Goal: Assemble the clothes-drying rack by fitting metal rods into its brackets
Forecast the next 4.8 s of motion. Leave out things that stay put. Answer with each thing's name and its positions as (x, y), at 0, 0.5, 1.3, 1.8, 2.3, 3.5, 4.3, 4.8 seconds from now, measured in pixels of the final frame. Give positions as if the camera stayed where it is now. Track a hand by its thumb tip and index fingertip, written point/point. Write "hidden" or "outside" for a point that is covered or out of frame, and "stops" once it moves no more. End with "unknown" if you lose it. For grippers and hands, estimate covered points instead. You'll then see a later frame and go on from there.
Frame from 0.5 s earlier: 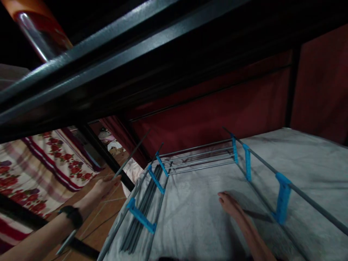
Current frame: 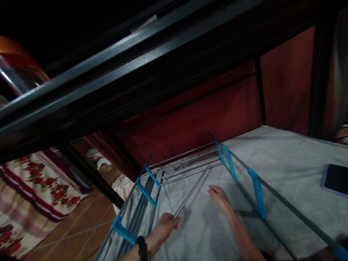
gray metal rod: (177, 214) (190, 210) (197, 191) (200, 188) (207, 199) (194, 195) (200, 189) (206, 186)
left hand: (180, 214)/(175, 225) (168, 230)/(174, 224) (173, 201)/(177, 199) (181, 212)/(185, 207) (197, 220)/(206, 207) (174, 200)/(172, 193) (164, 201)/(159, 201) (174, 206)/(180, 199)

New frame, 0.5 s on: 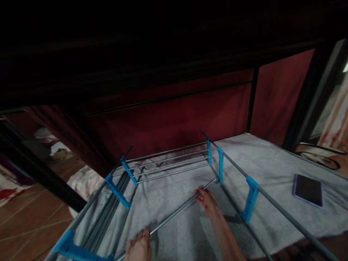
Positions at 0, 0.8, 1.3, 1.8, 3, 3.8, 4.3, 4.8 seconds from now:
gray metal rod: (171, 216) (181, 193) (185, 191) (192, 204) (180, 200) (186, 192) (193, 189) (192, 190)
left hand: (141, 242)/(150, 232) (152, 205)/(157, 202) (160, 218)/(165, 211) (182, 232)/(192, 214) (154, 204)/(151, 195) (140, 205)/(134, 205) (152, 212)/(160, 202) (150, 210)/(157, 203)
right hand: (200, 188)/(201, 190) (206, 183)/(206, 183) (189, 186)/(190, 186) (183, 185)/(187, 178) (170, 199)/(167, 195) (183, 193)/(182, 192) (190, 189)/(189, 189) (216, 185)/(215, 180)

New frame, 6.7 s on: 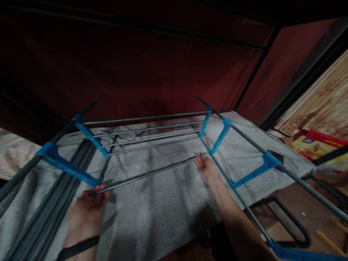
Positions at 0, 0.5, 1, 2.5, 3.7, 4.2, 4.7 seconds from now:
gray metal rod: (155, 171) (157, 171) (157, 170) (162, 169) (167, 166) stops
right hand: (201, 157)/(202, 155) (202, 155)/(203, 154) (203, 155)/(204, 154) (202, 157)/(201, 159) (180, 167)/(174, 164) (201, 157)/(200, 155) unknown

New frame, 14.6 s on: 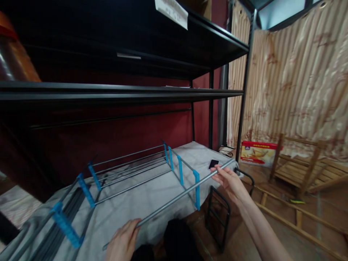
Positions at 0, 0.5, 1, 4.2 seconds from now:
gray metal rod: (177, 199) (180, 213) (177, 221) (205, 228)
right hand: (217, 168)/(216, 167) (235, 175)/(235, 173) (234, 188)/(235, 186) (260, 192)/(256, 189)

